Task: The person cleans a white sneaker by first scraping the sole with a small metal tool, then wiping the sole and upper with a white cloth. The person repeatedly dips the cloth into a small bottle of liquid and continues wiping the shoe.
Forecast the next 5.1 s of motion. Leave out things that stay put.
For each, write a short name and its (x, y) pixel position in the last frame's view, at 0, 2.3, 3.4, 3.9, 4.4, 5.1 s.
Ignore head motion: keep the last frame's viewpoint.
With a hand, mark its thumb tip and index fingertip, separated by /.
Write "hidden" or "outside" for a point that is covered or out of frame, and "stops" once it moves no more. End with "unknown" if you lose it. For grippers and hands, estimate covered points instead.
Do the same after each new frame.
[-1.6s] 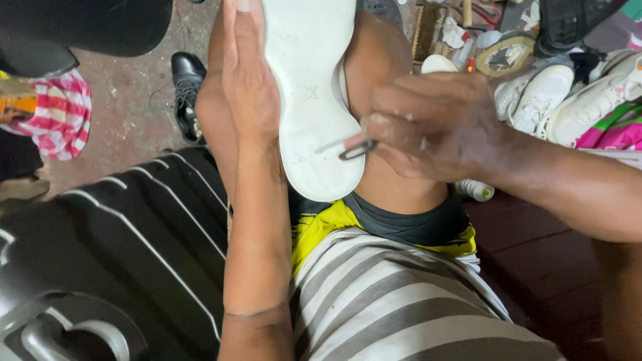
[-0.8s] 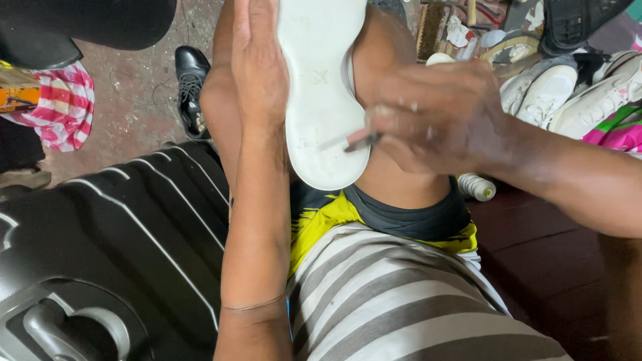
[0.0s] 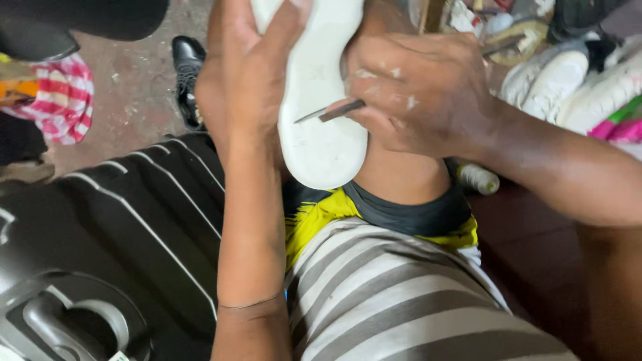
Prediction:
white sneaker: (317, 85) (333, 72) (319, 80) (315, 79) (317, 80) (253, 87)
metal scissors: (346, 107) (364, 159) (350, 122) (328, 142) (345, 173) (424, 92)
left hand: (302, 11)/outside outside (280, 2)/(293, 5) (274, 2)/outside (266, 9)/outside (202, 34)/outside
right hand: (357, 119)/(359, 93) (375, 136)/(403, 114) (350, 130)/(375, 116) (331, 133)/(346, 124) (341, 153)/(373, 140) (382, 136)/(421, 96)

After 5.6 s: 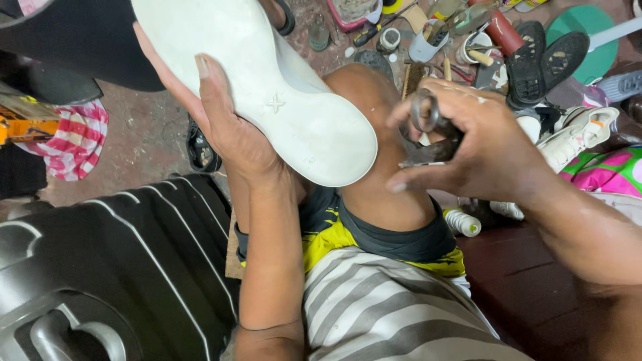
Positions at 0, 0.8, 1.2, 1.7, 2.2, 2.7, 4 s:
white sneaker: (259, 88) (289, 149) (324, 157) (320, 183) (327, 186) (328, 181) (346, 180)
metal scissors: (433, 130) (415, 151) (393, 159) (415, 115) (382, 127) (342, 172) (373, 139)
left hand: (205, 68)/(155, 36) (148, 149)/(162, 111) (323, 192)/(290, 121) (326, 194)/(288, 154) (345, 169)/(289, 112) (294, 188)/(302, 114) (393, 194)/(319, 114)
right hand: (391, 188)/(400, 126) (387, 162)/(356, 101) (401, 164)/(327, 127) (398, 129)/(410, 105) (365, 133)/(388, 120) (352, 168)/(351, 151) (381, 149)/(398, 140)

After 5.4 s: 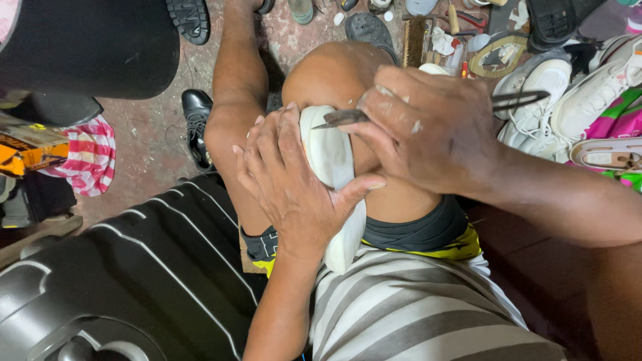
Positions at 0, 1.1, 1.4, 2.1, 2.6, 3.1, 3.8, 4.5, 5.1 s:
metal scissors: (348, 118) (346, 129) (346, 134) (359, 149) (354, 165) (353, 156) (353, 181) (367, 133) (347, 130)
left hand: (386, 179)/(287, 107) (385, 172)/(287, 103) (382, 176)/(294, 101) (290, 126)/(307, 96) (291, 125)/(307, 97) (289, 122)/(306, 99) (284, 124)/(304, 100) (273, 136)/(300, 104) (278, 144)/(305, 106)
right hand: (347, 133)/(373, 112) (353, 146)/(375, 126) (361, 147)/(375, 128) (366, 152)/(376, 138) (365, 161)/(373, 150) (357, 158)/(368, 147) (359, 171)/(364, 163) (348, 150)/(361, 125) (339, 151)/(356, 127)

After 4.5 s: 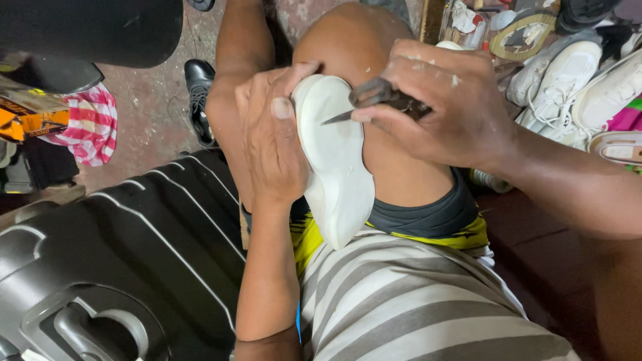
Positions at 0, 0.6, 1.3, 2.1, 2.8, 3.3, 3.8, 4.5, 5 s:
white sneaker: (334, 158) (337, 159) (248, 216) (229, 209) (228, 207) (232, 204) (234, 202) (215, 203) (226, 211)
metal scissors: (379, 100) (358, 98) (324, 174) (264, 188) (265, 210) (263, 226) (268, 220) (273, 183) (268, 199)
left hand: (279, 97)/(309, 67) (284, 106)/(314, 69) (238, 236)/(189, 182) (286, 245)/(180, 182) (291, 239)/(179, 179) (296, 237)/(181, 178) (298, 232)/(183, 174) (293, 234)/(167, 222) (287, 241)/(180, 242)
right hand: (358, 119)/(374, 91) (348, 120)/(368, 94) (306, 186)/(329, 164) (254, 202)/(254, 187) (278, 211)/(261, 194) (280, 228)/(260, 206) (290, 219)/(268, 203) (253, 198)/(261, 176) (259, 214)/(265, 189)

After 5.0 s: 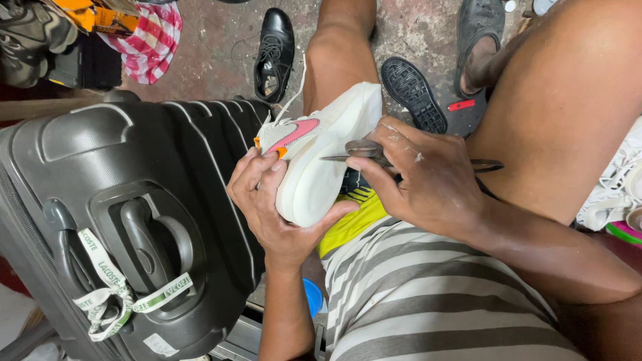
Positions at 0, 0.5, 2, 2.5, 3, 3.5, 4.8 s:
white sneaker: (321, 152) (322, 151) (334, 126) (315, 116) (332, 151) (328, 126) (405, 47)
metal scissors: (367, 153) (361, 163) (358, 177) (388, 128) (480, 59) outside (483, 127)
left hand: (358, 203)/(277, 163) (363, 202)/(281, 164) (376, 170)/(298, 105) (352, 162)/(265, 96) (339, 184)/(272, 106) (319, 139)/(267, 75) (418, 46)/outside
right hand: (353, 165)/(368, 143) (348, 173)/(363, 155) (379, 183)/(367, 161) (377, 149)/(385, 127) (407, 105)/(452, 86) outside (477, 118)/(488, 113)

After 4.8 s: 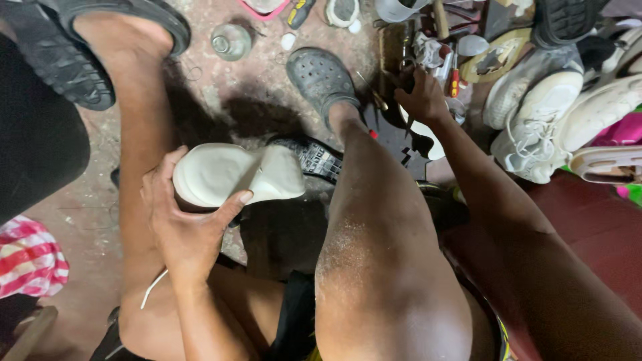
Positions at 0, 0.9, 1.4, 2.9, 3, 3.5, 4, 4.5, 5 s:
white sneaker: (239, 173) (265, 143) (264, 140) (245, 150) stops
metal scissors: (409, 105) (377, 58) (377, 58) hidden hidden hidden hidden hidden hidden
small clear glass bottle: (231, 42) (231, 42) (231, 42) hidden hidden (225, 71) (252, 85) (241, 102) (242, 102)
small white cloth: (429, 50) hidden hidden hidden hidden (331, 83) (265, 57) (243, 64) (240, 65)
left hand: (248, 194)/(186, 150) (268, 146)/(244, 103) (255, 118)/(230, 86) (112, 200)/(49, 199) (131, 174)/(72, 171) (251, 99)/(210, 69) (270, 99)/(240, 68) (265, 120)/(246, 102) (265, 117)/(245, 96)
right hand: (398, 89)/(410, 71) (403, 55)/(409, 39) (430, 69)/(435, 69) (266, 78)/(264, 67) (292, 81)/(291, 71) (333, 84)/(330, 72) (267, 70)/(263, 53) (249, 68)/(250, 60) (242, 67)/(244, 59)

